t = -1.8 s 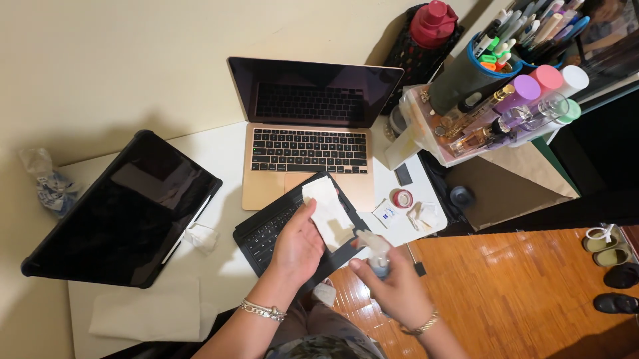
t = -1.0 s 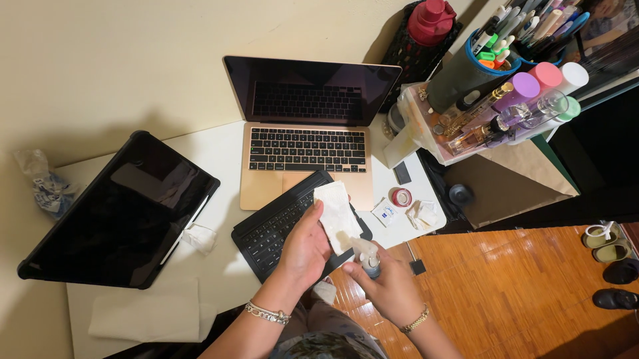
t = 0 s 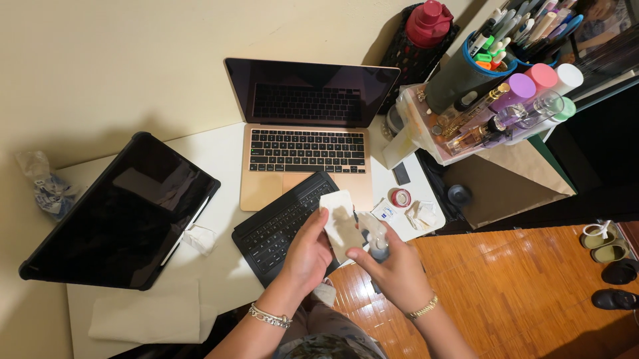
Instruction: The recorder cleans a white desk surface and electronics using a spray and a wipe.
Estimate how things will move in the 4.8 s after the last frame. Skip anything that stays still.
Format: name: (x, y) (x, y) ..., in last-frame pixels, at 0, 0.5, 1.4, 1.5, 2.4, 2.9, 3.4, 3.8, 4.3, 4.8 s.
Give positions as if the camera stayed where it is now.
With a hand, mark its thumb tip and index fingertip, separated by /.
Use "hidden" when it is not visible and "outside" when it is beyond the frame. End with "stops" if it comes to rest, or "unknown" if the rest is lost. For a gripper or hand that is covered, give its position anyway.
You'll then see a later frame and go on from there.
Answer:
folded white wipe: (341, 223) (344, 220) (331, 239) (331, 240) (348, 243) (357, 243) (342, 242) (344, 239) (364, 228) (322, 243)
small blue spray bottle: (377, 242) (369, 247) (436, 185) (435, 182) (429, 178) stops
left hand: (322, 211)/(341, 204) (322, 211)/(345, 205) (323, 219)/(337, 220) (319, 218)/(335, 219) (347, 237)/(334, 211) (340, 238)/(342, 228) (288, 297)/(262, 235) stops
right hand: (348, 253)/(366, 224) (344, 258)/(362, 231) (423, 190)/(433, 176) (424, 186)/(435, 173) (352, 258)/(370, 218) (358, 243)/(360, 236) (352, 257)/(339, 241) (339, 268)/(344, 236) (350, 259)/(357, 226) (313, 280)/(317, 244)

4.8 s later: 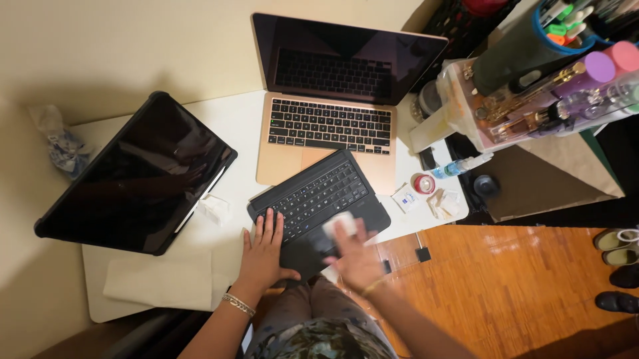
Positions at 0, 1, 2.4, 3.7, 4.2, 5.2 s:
folded white wipe: (339, 225) (315, 231) (352, 233) (344, 229) (342, 218) (285, 256)
left hand: (298, 280)/(277, 214) (296, 282)/(276, 216) (294, 282)/(274, 215) (294, 284)/(273, 215) (294, 284)/(272, 215) (284, 281)/(260, 217)
right hand: (328, 262)/(335, 226) (319, 247)/(313, 235) (353, 244)/(344, 233) (348, 242)/(334, 228) (349, 232)/(333, 218) (299, 263)/(283, 249)

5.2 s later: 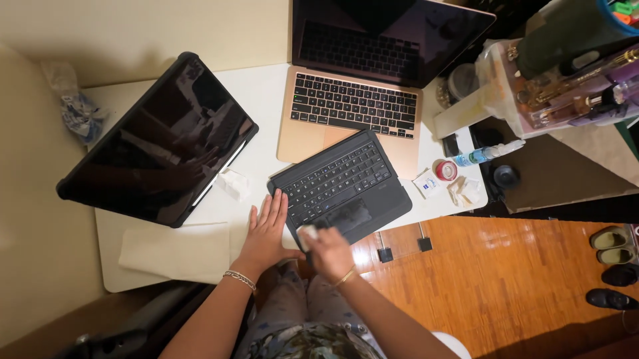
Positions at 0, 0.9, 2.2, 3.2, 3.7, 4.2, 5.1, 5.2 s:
folded white wipe: (308, 234) (325, 253) (343, 199) (350, 199) (339, 206) (374, 186) (377, 193) (375, 195)
right hand: (321, 243)/(306, 227) (340, 265)/(325, 246) (351, 205)/(348, 199) (357, 213)/(343, 201) (354, 214)/(336, 199) (380, 198)/(367, 182) (383, 202)/(369, 188) (381, 204)/(367, 189)

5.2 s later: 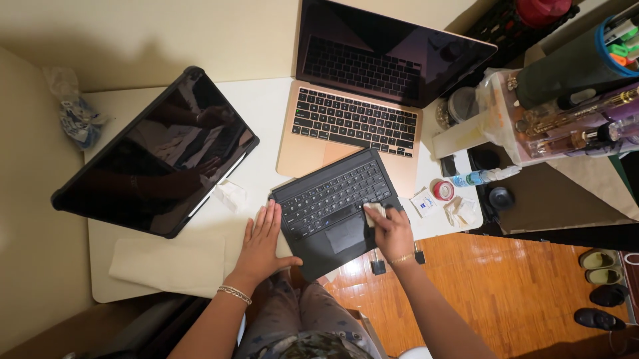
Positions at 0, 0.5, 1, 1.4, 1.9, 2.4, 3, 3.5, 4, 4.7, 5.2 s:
folded white wipe: (373, 211) (377, 210) (387, 199) (391, 192) (381, 153) (388, 159) (298, 219) (303, 224) (299, 231) (293, 221) (369, 188)
right hand: (379, 220)/(365, 205) (382, 215)/(371, 202) (390, 206)/(380, 193) (390, 198)/(382, 186) (380, 158)/(375, 149) (388, 165)/(383, 156) (304, 227)/(290, 217) (305, 228)/(294, 218) (307, 239)/(294, 230) (300, 225)/(289, 216) (368, 195)/(365, 186)

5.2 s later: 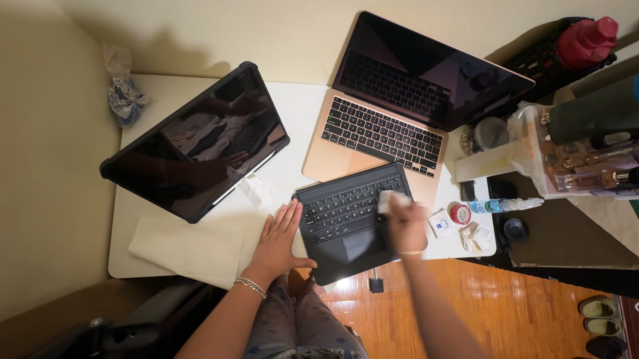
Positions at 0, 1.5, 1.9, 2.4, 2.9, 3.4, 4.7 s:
folded white wipe: (390, 201) (406, 184) (422, 200) (418, 240) (438, 242) (444, 220) (408, 181)
left hand: (315, 269)/(298, 205) (314, 269)/(297, 206) (321, 265)/(307, 201) (402, 247)/(404, 240) (433, 236)/(424, 220) (444, 230)/(452, 210) (326, 243)/(311, 185)
right hand: (389, 208)/(386, 199) (406, 193)/(407, 185) (424, 196)/(425, 191) (419, 249)/(434, 232) (440, 255)/(450, 243) (439, 234)/(445, 213) (413, 189)/(405, 180)

